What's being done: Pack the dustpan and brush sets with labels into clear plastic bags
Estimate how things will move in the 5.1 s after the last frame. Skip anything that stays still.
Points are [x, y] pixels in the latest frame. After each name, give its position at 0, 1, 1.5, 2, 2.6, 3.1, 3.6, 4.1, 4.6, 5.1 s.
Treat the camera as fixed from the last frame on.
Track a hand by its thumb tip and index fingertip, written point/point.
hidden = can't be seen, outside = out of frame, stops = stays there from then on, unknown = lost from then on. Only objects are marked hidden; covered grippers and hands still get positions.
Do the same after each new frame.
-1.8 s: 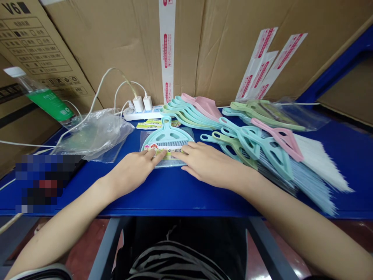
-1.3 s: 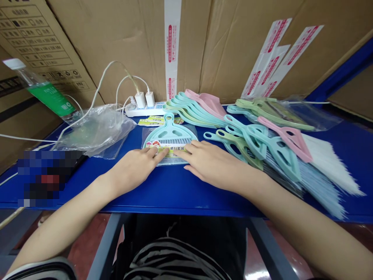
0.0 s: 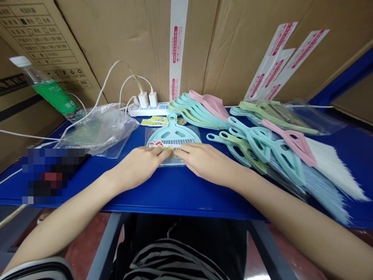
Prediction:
left hand: [156, 159]/[168, 153] [161, 161]/[161, 156] [163, 163]/[177, 159] [162, 164]/[183, 156] [162, 164]/[175, 159] [162, 163]/[179, 158] [161, 164]/[179, 158] [162, 164]/[177, 160] [161, 164]/[177, 160] [160, 165]/[178, 157]

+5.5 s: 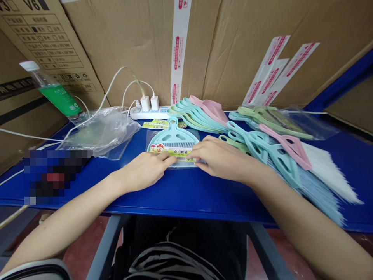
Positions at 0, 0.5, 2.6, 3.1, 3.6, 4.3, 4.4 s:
bagged light blue dustpan and brush set: [174, 144] [176, 145] hidden hidden [281, 117] stops
pink dustpan: [213, 110] [213, 110] [213, 110] [213, 110] [219, 111] [197, 100] [188, 112]
pink brush with white bristles: [304, 155] [304, 155] [304, 155] [304, 155] [304, 155] [309, 143] [319, 138]
left hand: [161, 167]/[172, 164] [160, 163]/[160, 152] [162, 157]/[163, 158] [167, 147]/[170, 149] [207, 111]/[211, 113] [180, 110]/[182, 116] [168, 123]/[174, 129]
right hand: [197, 162]/[185, 163] [201, 156]/[189, 147] unknown

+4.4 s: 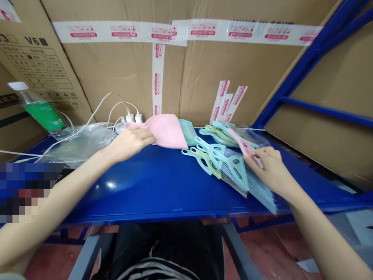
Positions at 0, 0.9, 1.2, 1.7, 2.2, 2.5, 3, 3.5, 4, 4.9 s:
pink dustpan: [165, 131] [155, 181] [151, 175] [156, 177] [158, 176] [157, 177] [158, 178] [156, 178] [155, 178] [151, 177]
pink brush with white bristles: [248, 149] [160, 158] [152, 162] [151, 167] [151, 169] [151, 169] [152, 169] [151, 170] stops
left hand: [149, 139]/[154, 144] [144, 177]/[146, 181] [133, 153]/[128, 164] [139, 162]/[131, 173] [139, 165]/[134, 176] [139, 166]/[134, 177] [140, 164]/[138, 176] [140, 165]/[137, 178] [140, 166]/[137, 179] [136, 170]/[131, 177]
right hand: [240, 154]/[243, 161] [152, 173]/[156, 177] [145, 179]/[154, 184] [146, 181]/[143, 159] [142, 181]/[140, 160] [142, 182]/[139, 161] [144, 181]/[139, 162] [144, 181]/[138, 163] [143, 181]/[138, 163] [147, 181]/[146, 156]

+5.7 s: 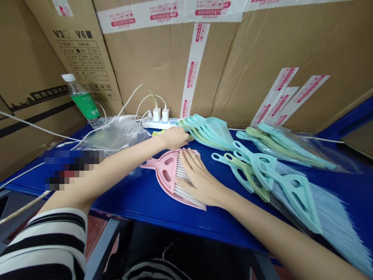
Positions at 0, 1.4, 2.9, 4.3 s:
pink dustpan: [180, 183] [177, 168] stops
pink brush with white bristles: [173, 172] [173, 160] stops
yellow-green paper label: hidden [190, 175] [193, 177] [190, 166]
left hand: [185, 142]/[185, 141] [186, 197]/[194, 202] [190, 198]/[192, 193] [187, 186]/[185, 190]
right hand: [171, 180]/[176, 153] [188, 166]/[186, 157] [182, 171]/[178, 153] unknown

